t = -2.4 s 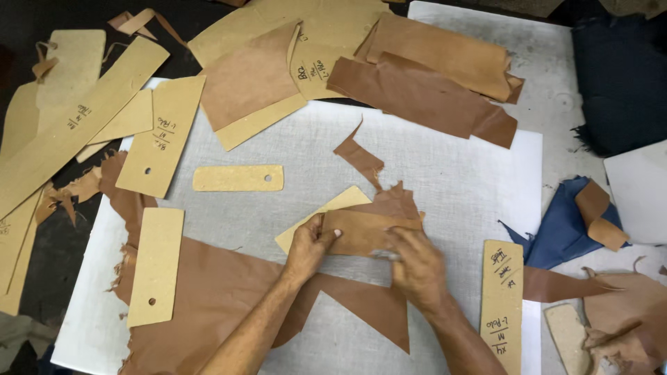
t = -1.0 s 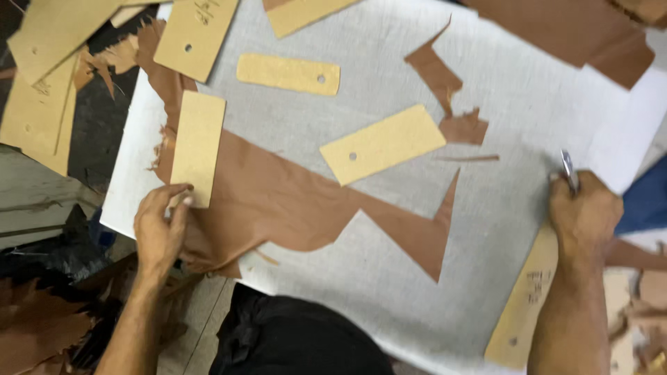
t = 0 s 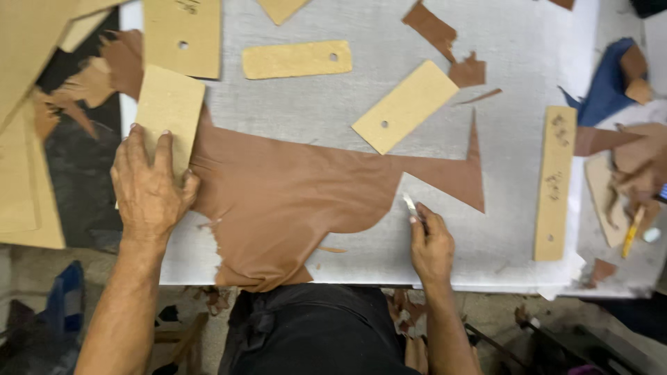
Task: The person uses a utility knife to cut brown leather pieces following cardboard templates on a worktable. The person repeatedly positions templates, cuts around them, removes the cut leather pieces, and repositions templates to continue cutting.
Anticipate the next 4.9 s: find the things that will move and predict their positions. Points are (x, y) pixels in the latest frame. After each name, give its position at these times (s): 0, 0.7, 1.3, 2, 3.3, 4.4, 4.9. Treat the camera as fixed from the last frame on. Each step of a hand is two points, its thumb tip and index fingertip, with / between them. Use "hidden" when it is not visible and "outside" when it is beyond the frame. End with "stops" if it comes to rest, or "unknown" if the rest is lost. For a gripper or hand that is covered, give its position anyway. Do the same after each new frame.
utility knife: (413, 209) (484, 137) (524, 151) hidden (406, 276) (432, 209) (432, 210)
large irregular brown leather piece: (287, 198) (288, 196) (337, 180) (346, 180) (302, 194) stops
wide rectangular cardboard template: (167, 120) (55, 143) stops
large tapered cardboard template: (182, 31) (182, 31) (182, 31) (182, 31) (306, 79) (392, 168) (392, 171)
left hand: (190, 174)/(165, 134) (216, 216)/(210, 191) (329, 212)/(305, 166) (381, 190)/(374, 142) (252, 143)/(260, 126) (319, 201)/(317, 173) (321, 201)/(319, 174)
right hand: (414, 217)/(420, 204) (475, 147)/(495, 136) (523, 152)/(529, 164) (436, 155)/(443, 154) (394, 271)/(399, 273) (430, 198)/(435, 196) (434, 199)/(438, 191)

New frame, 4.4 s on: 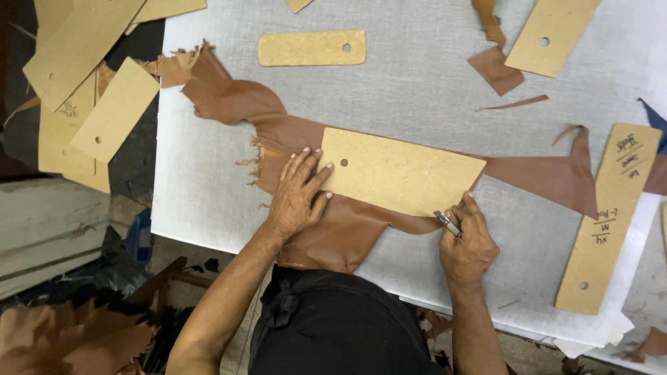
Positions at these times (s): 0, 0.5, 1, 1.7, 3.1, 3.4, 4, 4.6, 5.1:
utility knife: (449, 224) (450, 224) (504, 206) (432, 147) (352, 192) (346, 168) (340, 214) (431, 223) (464, 231)
left hand: (329, 193)/(330, 165) (332, 193)/(333, 166) (375, 221)/(372, 182) (395, 219)/(394, 178) (404, 149)/(398, 149) (402, 156)/(414, 157) (363, 159)/(424, 165) (359, 154)/(405, 160) (365, 187)/(384, 142)
right hand: (449, 210)/(455, 210) (455, 212)/(461, 204) (494, 214)/(507, 188) (452, 166)/(434, 142) (350, 203)/(354, 195) (338, 162)/(346, 163) (345, 223)/(345, 212) (466, 230)/(444, 218) (467, 235)/(474, 221)

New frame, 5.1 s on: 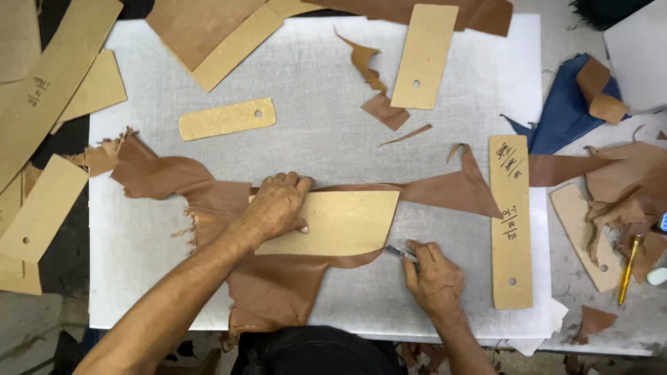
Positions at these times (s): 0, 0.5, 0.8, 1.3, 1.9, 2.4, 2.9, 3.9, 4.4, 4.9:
utility knife: (403, 254) (400, 265) (430, 257) (506, 204) (452, 255) (359, 284) (449, 198) (490, 228) (479, 234) (300, 246)
large irregular brown leather piece: (271, 276) (271, 276) (271, 276) (268, 262) (260, 256) (281, 237) (328, 218) (394, 195) (378, 209) (321, 237)
large tapered cardboard template: (325, 222) (481, 73) (481, 48) stops
wide brown leather cutout: hidden (458, 49) (456, 27) stops
triangular brown leather offcut: (459, 190) (459, 190) (459, 190) (458, 190) (473, 238) stops
left hand: (304, 232)/(313, 188) (433, 82)/(435, 72) (305, 171)/(300, 164) (245, 244)/(219, 236) (214, 192)/(200, 178) (233, 172)/(229, 157) (213, 208)/(205, 201) (221, 213)/(205, 215) (209, 233)/(189, 225) (237, 234)/(196, 219)
right hand: (406, 258)/(409, 243) (407, 254)/(411, 251) (431, 247)/(435, 237) (495, 216)/(510, 224) (437, 264)/(452, 249) (353, 284)/(360, 282) (440, 215)/(434, 199) (480, 235)/(500, 240) (472, 248)/(485, 251) (304, 247)/(295, 229)

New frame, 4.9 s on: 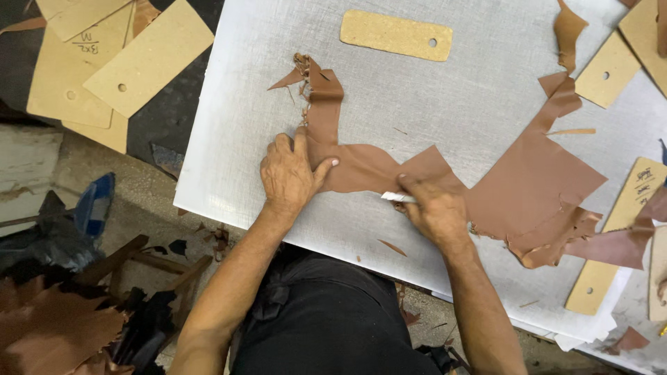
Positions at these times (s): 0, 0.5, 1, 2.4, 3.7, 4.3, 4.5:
utility knife: (400, 198) (438, 93) (431, 156) (361, 155) (416, 242) (342, 184) (336, 205)
narrow rounded cardboard template: (396, 35) (396, 35) (393, 129) (373, 175) stops
left hand: (337, 163)/(301, 132) (326, 152)/(306, 132) (319, 151)/(309, 138) (387, 235)/(379, 185) (394, 207)/(418, 182) (394, 182)/(397, 179) (389, 174)/(393, 177)
right hand: (403, 200)/(401, 179) (451, 105)/(451, 66) (443, 158)/(430, 134) (380, 164)/(373, 150) (416, 251)/(423, 236) (336, 180)/(343, 176) (331, 210)/(337, 205)

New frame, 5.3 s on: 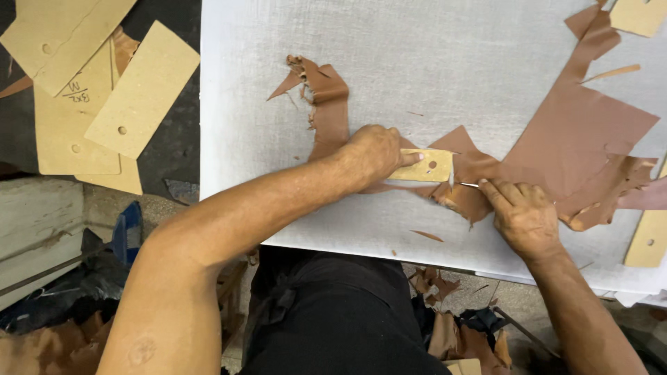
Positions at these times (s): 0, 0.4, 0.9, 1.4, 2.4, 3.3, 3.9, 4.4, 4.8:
utility knife: (474, 185) (402, 167) (625, 183) (583, 215) (430, 205) (583, 155) (592, 154) outside outside
large irregular brown leather piece: (547, 161) (547, 161) (547, 161) (537, 158) (377, 222) (462, 168) (459, 174) (465, 166) (460, 170)
small rectangular cardboard template: (639, 15) (639, 15) (639, 15) (639, 15) (639, 15) (639, 15) (639, 15) (639, 15) outside
narrow rounded cardboard template: (409, 165) (398, 60) (368, 83) (368, 101) stops
narrow brown leather cutout: hidden (370, 158) (549, 171) outside stops
left hand: (376, 161)/(419, 159) (360, 89)/(366, 61) (333, 108)/(297, 83) (269, 166)/(266, 165) (312, 200)/(305, 197) (436, 157)/(447, 137) (410, 117)/(397, 103) (416, 83)/(405, 68) (412, 84)/(401, 72)
right hand: (491, 196)/(477, 176) (401, 171)/(411, 146) (593, 190)/(591, 181) (557, 211)/(565, 211) (426, 204)/(431, 201) (562, 149)/(592, 144) (563, 145)/(574, 147) (616, 33)/(657, 24) (649, 29)/(657, 21)

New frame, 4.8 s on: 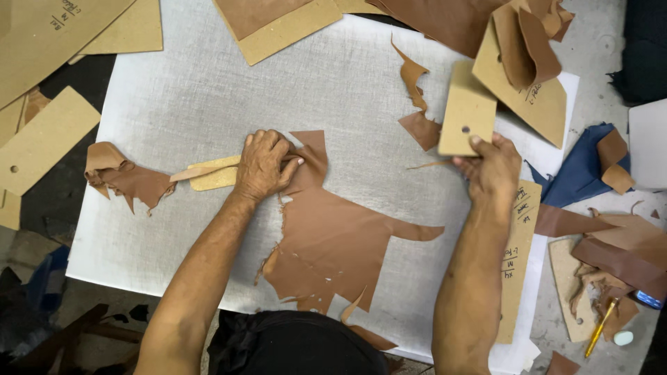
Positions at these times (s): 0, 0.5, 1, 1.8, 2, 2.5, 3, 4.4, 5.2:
utility knife: (478, 217) (478, 217) (478, 217) (478, 217) (478, 217) (478, 217) (477, 199) (395, 238) (312, 248)
large irregular brown leather piece: (328, 240) (309, 247) (330, 273) stops
small rectangular cardboard template: (469, 109) (371, 254) (347, 222) (342, 222) stops
left hand: (300, 162)/(290, 151) (304, 153)/(296, 142) (334, 271)/(340, 222) (332, 278)/(334, 226) (330, 274)/(333, 225) (269, 205)/(278, 189) (348, 271)/(346, 224) (357, 269)/(381, 230) (365, 222)/(348, 212)
right hand: (476, 140)/(485, 135) (415, 265)/(417, 252) (394, 230)/(409, 222) (372, 265)/(380, 251) (374, 266)/(383, 252) (414, 264)/(418, 254) (481, 214)/(482, 202) (399, 252)/(404, 242) (323, 264)/(330, 256)

